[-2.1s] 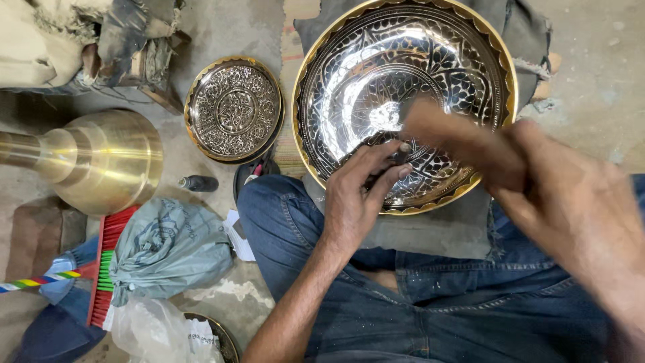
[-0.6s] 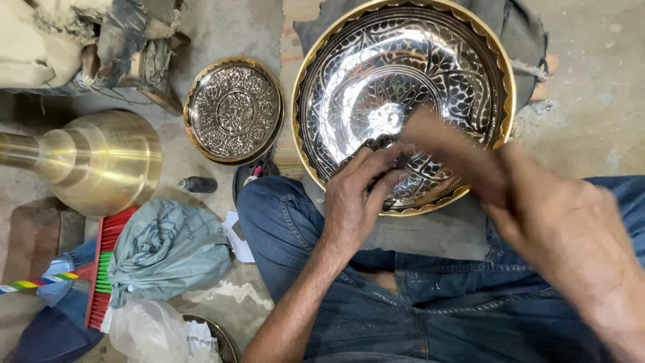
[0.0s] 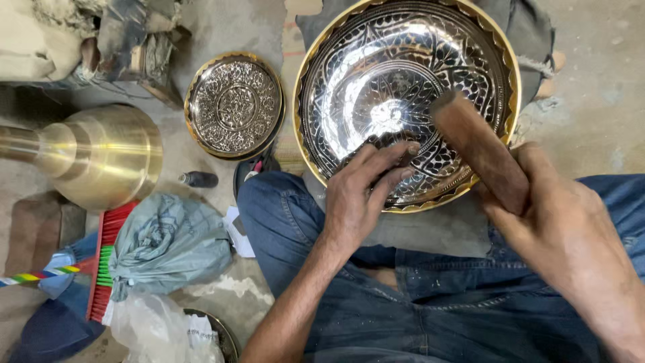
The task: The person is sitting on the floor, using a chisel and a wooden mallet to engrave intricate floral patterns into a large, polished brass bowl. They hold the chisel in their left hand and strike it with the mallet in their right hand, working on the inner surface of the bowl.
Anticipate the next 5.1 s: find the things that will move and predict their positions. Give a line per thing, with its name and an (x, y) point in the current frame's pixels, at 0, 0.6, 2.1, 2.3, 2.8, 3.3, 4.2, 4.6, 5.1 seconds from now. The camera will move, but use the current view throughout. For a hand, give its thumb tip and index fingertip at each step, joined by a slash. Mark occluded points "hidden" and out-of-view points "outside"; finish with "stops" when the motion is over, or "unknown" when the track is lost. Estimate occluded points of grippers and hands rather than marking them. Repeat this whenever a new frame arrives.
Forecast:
large engraved brass bowl: (407, 102) (407, 102) (422, 104) (415, 106) stops
wooden mallet: (482, 151) (473, 160) (578, 97) (560, 88) (503, 159) (481, 164) (490, 156) stops
small metal chisel: (407, 157) (408, 160) (305, 162) (305, 165) (387, 160) (413, 155) stops
left hand: (405, 176)/(404, 146) (405, 178)/(404, 147) (320, 142)/(319, 154) (323, 160)/(310, 157) (392, 169)/(387, 151) (416, 173)/(417, 139) (417, 177)/(411, 151) (419, 175)/(412, 149) (414, 174)/(409, 148)
right hand: (493, 208)/(520, 176) (498, 208)/(516, 168) (519, 136)/(547, 115) (510, 130)/(535, 105) (510, 203)/(525, 153) (511, 213)/(514, 157) (532, 195)/(537, 160) (533, 189)/(539, 163) (532, 189)/(533, 159)

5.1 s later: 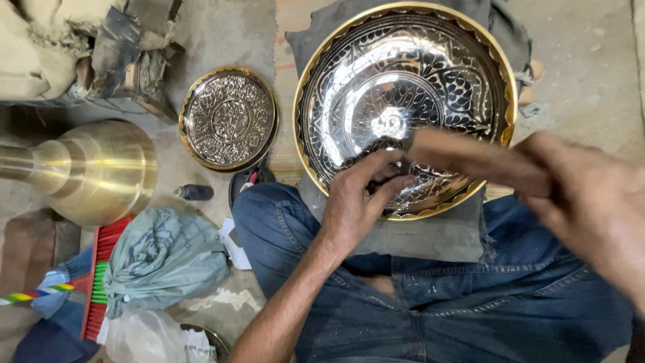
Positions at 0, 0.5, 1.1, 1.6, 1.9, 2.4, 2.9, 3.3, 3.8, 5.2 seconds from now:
wooden mallet: (480, 162) (486, 151) (489, 147) (474, 171) (493, 152) (473, 175) (479, 176) (493, 155) (478, 172) (476, 179)
right hand: (523, 192)/(522, 163) (527, 189)/(540, 160) (510, 202)/(525, 172) (514, 205)/(521, 174) (515, 205)/(528, 175) (516, 217)/(524, 183) (520, 213)/(527, 180) (522, 191)/(536, 168) (517, 207)/(528, 179) (514, 211)/(522, 180)

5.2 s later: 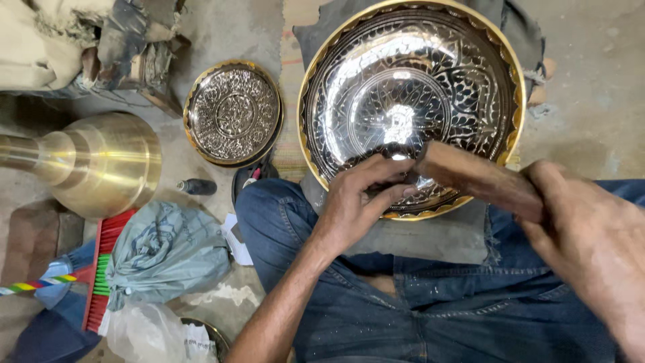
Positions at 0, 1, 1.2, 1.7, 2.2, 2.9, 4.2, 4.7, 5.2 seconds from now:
wooden mallet: (482, 179) (468, 176) (477, 167) (482, 138) (472, 173) (522, 123) (496, 120) (475, 172) (471, 166)
small metal chisel: (410, 175) (396, 166) (398, 163) (400, 163) (399, 166) (366, 157) (388, 164) (396, 161) (400, 163)
left hand: (411, 190)/(413, 163) (401, 184)/(394, 157) (403, 186)/(397, 157) (404, 185)/(398, 158) (404, 186)/(396, 159) (371, 168)/(362, 147) (397, 181)/(391, 161) (403, 179)/(396, 150) (407, 181)/(399, 154)
right hand: (520, 212)/(530, 181) (514, 217)/(520, 184) (524, 205)/(529, 171) (518, 206)/(530, 170) (517, 221)/(513, 175) (486, 169)/(521, 138) (486, 164)/(517, 134) (516, 219)/(518, 178) (512, 209)/(518, 168)

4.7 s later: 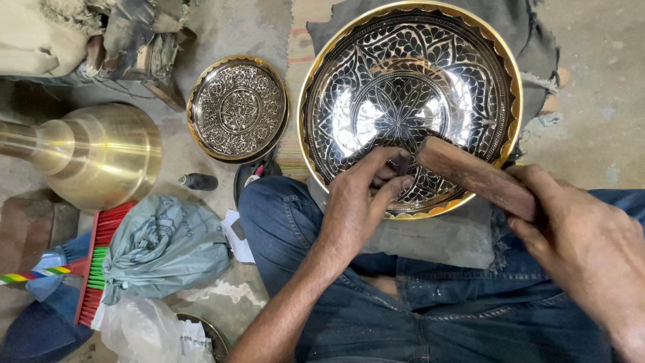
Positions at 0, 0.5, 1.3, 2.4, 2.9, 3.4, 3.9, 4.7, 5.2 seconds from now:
wooden mallet: (479, 177) (475, 171) (485, 165) (496, 150) (486, 158) (479, 174) (481, 174) (484, 163) (475, 178)
right hand: (518, 225)/(522, 185) (514, 215)/(522, 175) (528, 202)/(533, 168) (515, 200)/(525, 165) (528, 216)/(533, 173) (527, 218)/(526, 179) (516, 207)/(518, 173) (509, 212)/(521, 176) (514, 216)/(513, 178)

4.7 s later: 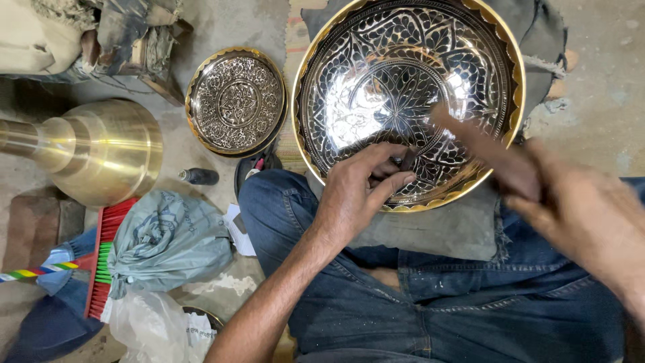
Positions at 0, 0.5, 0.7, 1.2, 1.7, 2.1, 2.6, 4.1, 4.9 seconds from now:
wooden mallet: (489, 152) (479, 167) (481, 160) (481, 165) (485, 155) (473, 168) (488, 154) (478, 172) (514, 146)
right hand: (515, 202)/(527, 165) (520, 206)/(519, 167) (519, 200)/(527, 166) (524, 203)/(521, 162) (513, 200)/(524, 165) (519, 211)/(526, 181) (504, 203)/(516, 174) (513, 220)/(525, 173) (510, 207)/(532, 174)

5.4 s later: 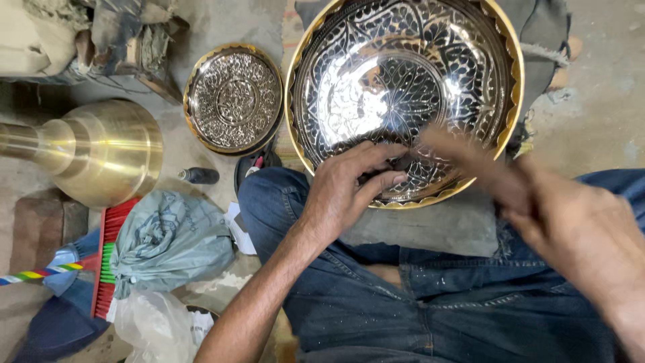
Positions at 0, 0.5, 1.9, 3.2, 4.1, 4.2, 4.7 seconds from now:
wooden mallet: (477, 166) (515, 100) (520, 113) (518, 115) (580, 45) (531, 110) (514, 132)
small metal chisel: (402, 160) (339, 136) (429, 145) (440, 143) stops
left hand: (402, 180)/(402, 148) (348, 149)/(334, 124) (436, 163)/(426, 135) (445, 163)/(437, 139) stops
right hand: (512, 215)/(523, 168) (493, 156)/(518, 127) (493, 159)/(524, 129) (553, 150)/(553, 113) (555, 100)/(583, 66) (565, 151)/(568, 111) (565, 165)/(567, 133)

